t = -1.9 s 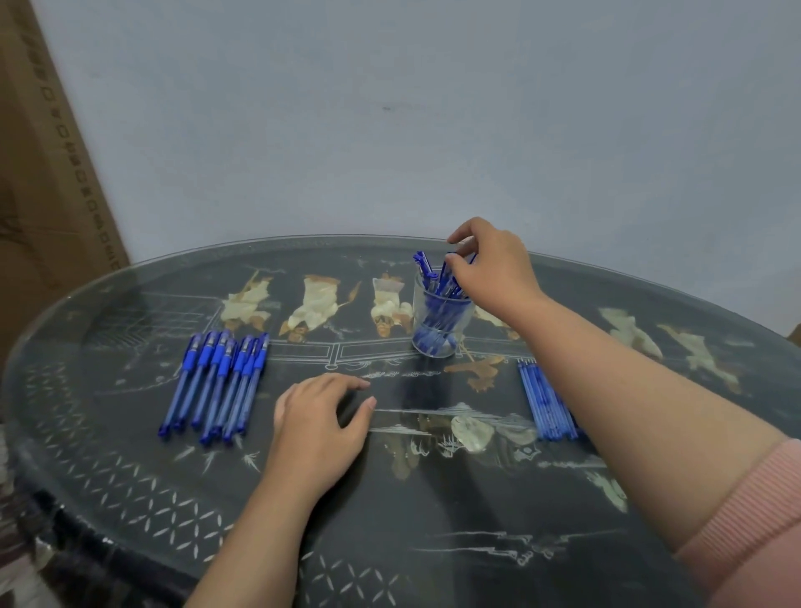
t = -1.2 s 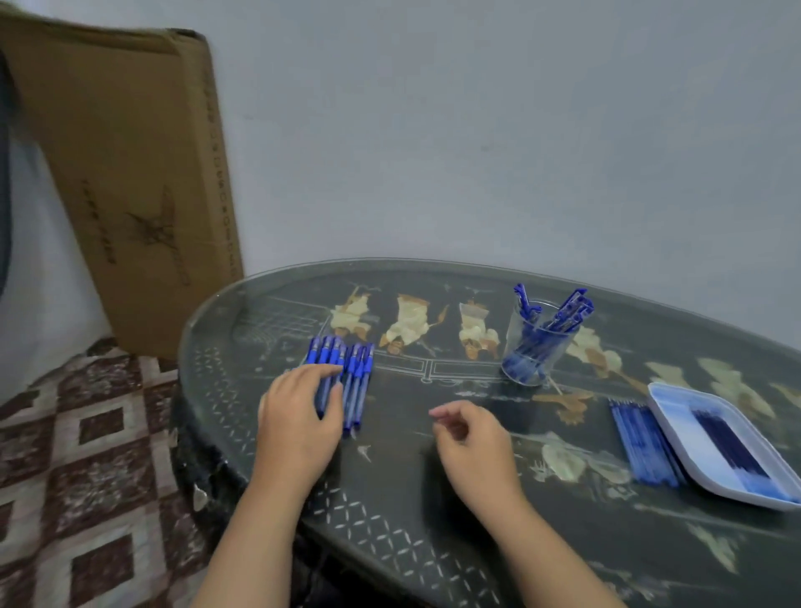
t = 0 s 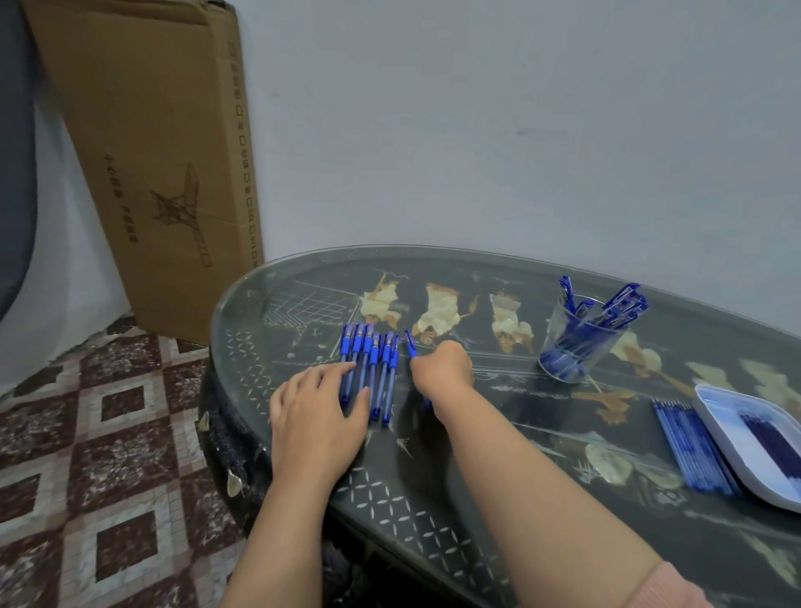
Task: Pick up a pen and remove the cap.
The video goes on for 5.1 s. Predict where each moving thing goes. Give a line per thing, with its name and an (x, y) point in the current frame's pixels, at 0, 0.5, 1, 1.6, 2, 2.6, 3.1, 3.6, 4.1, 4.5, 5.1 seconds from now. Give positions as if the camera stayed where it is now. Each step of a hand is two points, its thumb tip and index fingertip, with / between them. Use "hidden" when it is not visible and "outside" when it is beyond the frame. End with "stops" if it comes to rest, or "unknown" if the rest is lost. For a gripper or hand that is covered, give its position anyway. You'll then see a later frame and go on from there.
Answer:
blue gel pen: (416, 364) (506, 412) (661, 490) (656, 479) (662, 481) (678, 471) (669, 474) stops
blue pen cap: (409, 340) (473, 372) (598, 456) (597, 454) (594, 455) (583, 436) (596, 452) hidden hidden hidden hidden
silver pen tip cone: hidden hidden hidden hidden hidden (624, 447) (609, 455) (617, 450) (615, 450) stops
left hand: (361, 386)/(351, 359) (426, 383)/(417, 355) (604, 463)/(612, 454) (605, 469)/(608, 452) (620, 460)/(609, 460) (602, 445)/(593, 438) (620, 462)/(613, 435) (631, 443)/(613, 453) (629, 453)/(618, 446) (620, 447)/(603, 453) (609, 455)/(612, 453)
right hand: (426, 370)/(427, 371) (518, 431)/(501, 411) (650, 504)/(647, 481) (644, 483)/(635, 464) (648, 485)/(643, 475) (663, 479)/(663, 474) (649, 479)/(645, 466) (651, 469)/(652, 470) (650, 470)/(650, 469) (648, 470)/(645, 463) (650, 472)/(639, 455)

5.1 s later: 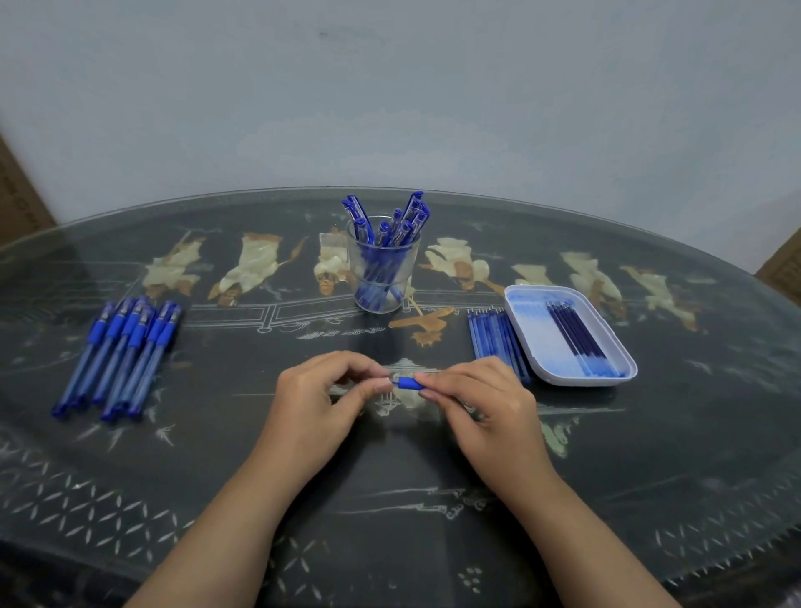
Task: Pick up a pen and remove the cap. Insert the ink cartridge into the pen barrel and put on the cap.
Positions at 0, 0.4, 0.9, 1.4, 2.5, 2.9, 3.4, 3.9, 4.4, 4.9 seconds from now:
blue gel pen: (444, 389) (452, 384) (449, 382) (451, 382) (425, 370) (418, 383) (422, 389) (348, 330) stops
silver pen tip cone: (387, 380) (369, 378) (349, 375) (356, 381) hidden hidden hidden hidden hidden hidden
light blue ink cartridge: hidden (389, 371) (388, 370) (388, 370) (443, 309) (479, 333) (547, 311) (504, 300) (468, 357) (474, 358)
left hand: (387, 385)/(386, 383) (351, 358)/(355, 352) (353, 389)/(359, 362) (354, 386)/(372, 373) (432, 415)/(421, 386) (415, 412)/(423, 385) (411, 417)/(425, 386) (346, 367)/(346, 342) (336, 364)/(335, 340) (341, 366)/(341, 343)
right hand: (430, 391)/(421, 376) (435, 384)/(427, 369) (435, 384)/(426, 371) (435, 384)/(425, 368) (432, 355)/(439, 334) (506, 330)/(496, 306) (589, 297)/(614, 290) (527, 275)/(535, 255) (461, 326)/(459, 319) (464, 325)/(460, 319)

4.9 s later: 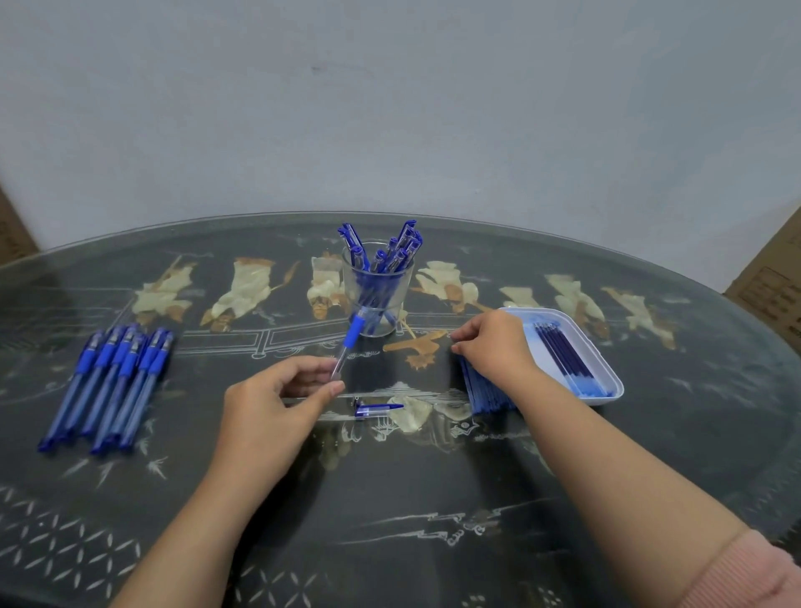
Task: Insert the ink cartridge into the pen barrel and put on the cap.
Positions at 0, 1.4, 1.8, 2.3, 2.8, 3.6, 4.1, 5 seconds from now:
blue gel pen: (343, 356) (348, 357) (347, 357) (373, 390) (387, 406) (389, 407) (387, 407) (340, 365)
dark blue ink cartridge: hidden (540, 341) (520, 340) (446, 329) (485, 319) (486, 320) (481, 325) (355, 319)
left hand: (340, 393)/(339, 369) (345, 393)/(347, 372) (344, 394)/(346, 373) (364, 416)/(371, 391) (378, 427)/(385, 405) (377, 429)/(387, 406) (376, 429)/(387, 406) (342, 394)/(342, 370)
right hand: (456, 348)/(453, 342) (553, 355)/(534, 355) (527, 348)/(505, 329) (439, 337)/(441, 303) (484, 322)/(497, 297) (481, 324)/(502, 310) (480, 330)/(504, 318) (384, 385)/(385, 365)

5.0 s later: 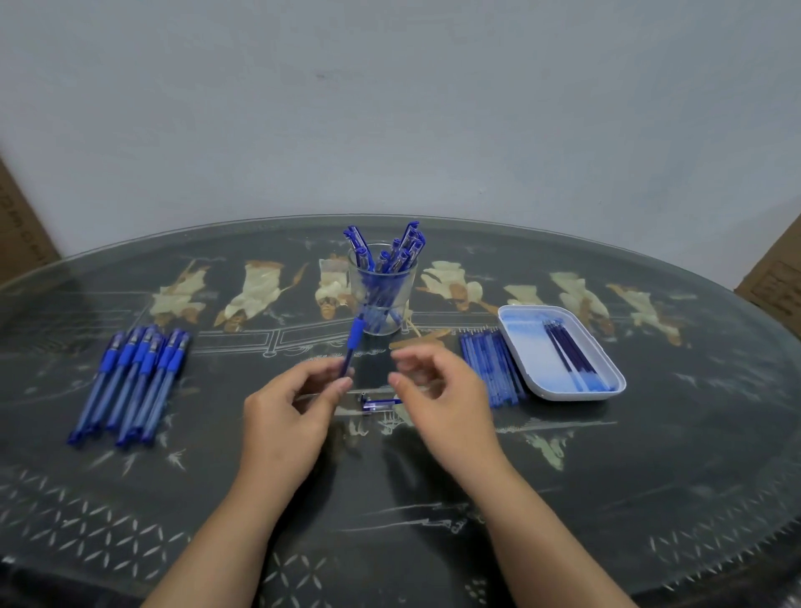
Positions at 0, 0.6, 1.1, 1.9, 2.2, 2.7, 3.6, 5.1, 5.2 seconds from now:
blue gel pen: (347, 361) (341, 359) (348, 359) (373, 378) (373, 377) (374, 378) (374, 380) (362, 367) (362, 366)
blue pen cap: (379, 404) (379, 404) (379, 404) (379, 404) (379, 404) (379, 404) (379, 404) (387, 405) (398, 402)
silver pen tip cone: hidden (361, 404) (360, 399) (419, 334) (414, 338) (415, 337) (415, 341) (389, 318) (388, 316)
left hand: (349, 389)/(348, 366) (341, 384)/(344, 362) (348, 388)/(349, 365) (359, 400)/(373, 375) (361, 400)/(375, 376) (363, 401)/(373, 377) (363, 401)/(372, 378) (353, 395)/(362, 364) (354, 395)/(363, 348)
right hand: (389, 380)/(389, 361) (361, 408)/(367, 403) (358, 403)/(360, 400) (424, 337)/(422, 337) (410, 343)/(414, 345) (410, 344)/(412, 322) (407, 347)/(410, 326) (395, 404)/(383, 356) (400, 405)/(385, 368)

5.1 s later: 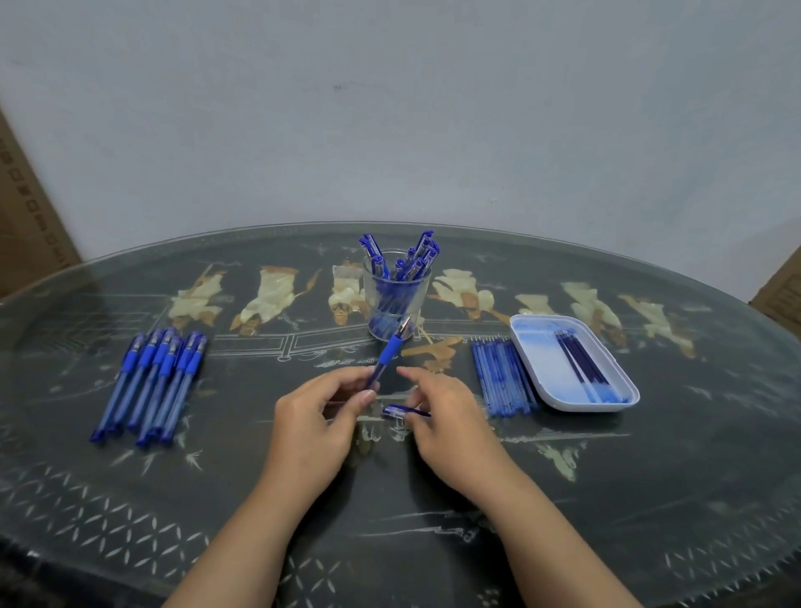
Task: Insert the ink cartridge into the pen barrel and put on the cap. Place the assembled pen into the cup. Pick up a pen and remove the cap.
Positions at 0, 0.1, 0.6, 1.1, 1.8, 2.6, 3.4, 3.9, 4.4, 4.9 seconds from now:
blue gel pen: (377, 374) (376, 373) (392, 386) (402, 385) (393, 387) (406, 201) (387, 278) hidden hidden hidden
blue pen cap: (400, 411) (412, 409) (466, 321) (435, 339) (420, 339) (422, 150) (380, 237) hidden hidden hidden
silver pen tip cone: (404, 326) (403, 324) (427, 338) hidden hidden hidden hidden hidden hidden hidden
blue gel pen: (174, 384) (174, 384) (174, 384) (174, 384) (174, 384) (174, 384) (174, 384) (174, 384) (177, 389) (195, 386)
left hand: (367, 401)/(377, 370) (369, 401)/(378, 354) (381, 409)/(398, 357) (384, 418)/(407, 366) (382, 418)/(397, 378) (322, 393)/(318, 370) (320, 392)/(317, 370) (226, 383)/(231, 365) (130, 412)/(129, 385) (138, 414)/(137, 392)
right hand: (407, 411)/(396, 362) (413, 412)/(398, 375) (458, 332)/(468, 307) (425, 347)/(438, 316) (411, 348)/(421, 345) (422, 156)/(429, 134) (372, 238)/(379, 236) (345, 328)/(332, 317) (190, 372)/(199, 371) (215, 368)/(219, 367)

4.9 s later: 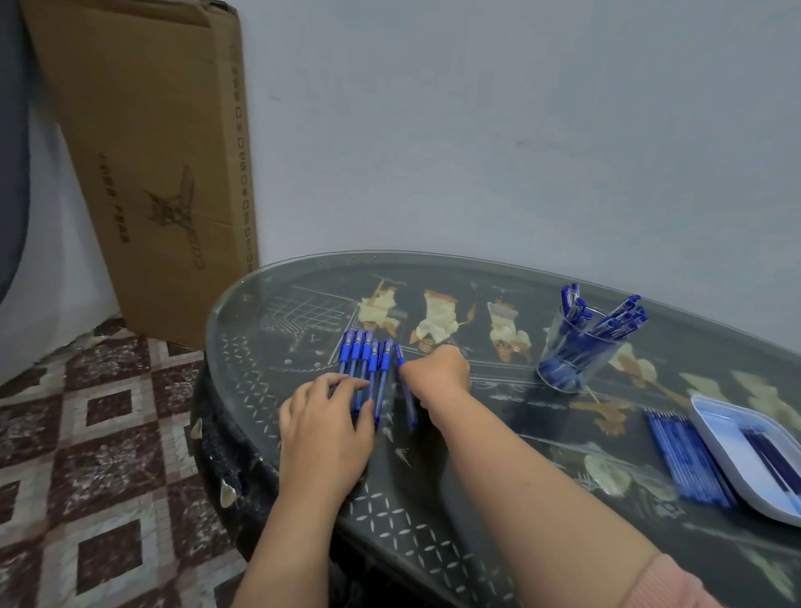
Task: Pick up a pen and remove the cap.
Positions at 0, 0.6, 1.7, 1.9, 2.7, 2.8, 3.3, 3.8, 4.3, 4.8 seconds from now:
blue gel pen: (407, 389) (599, 457) (689, 502) (695, 503) (704, 492) (701, 493) (694, 490) (698, 488) stops
blue pen cap: (399, 355) (539, 425) (622, 477) (624, 478) (571, 461) (579, 464) (586, 464) stops
left hand: (368, 401)/(363, 381) (529, 443)/(532, 403) (584, 468)/(604, 472) (594, 469)/(602, 472) (555, 467)/(572, 460) (571, 471)/(578, 455) (614, 461)/(605, 473) (626, 464)/(614, 442) (594, 460)/(603, 459) (615, 466)/(612, 439)
right hand: (413, 376)/(416, 376) (589, 465)/(561, 434) (651, 497)/(640, 471) (653, 497)/(641, 475) (653, 491)/(644, 470) (647, 490)/(640, 469) (636, 485)/(627, 469) (642, 481)/(634, 466) stops

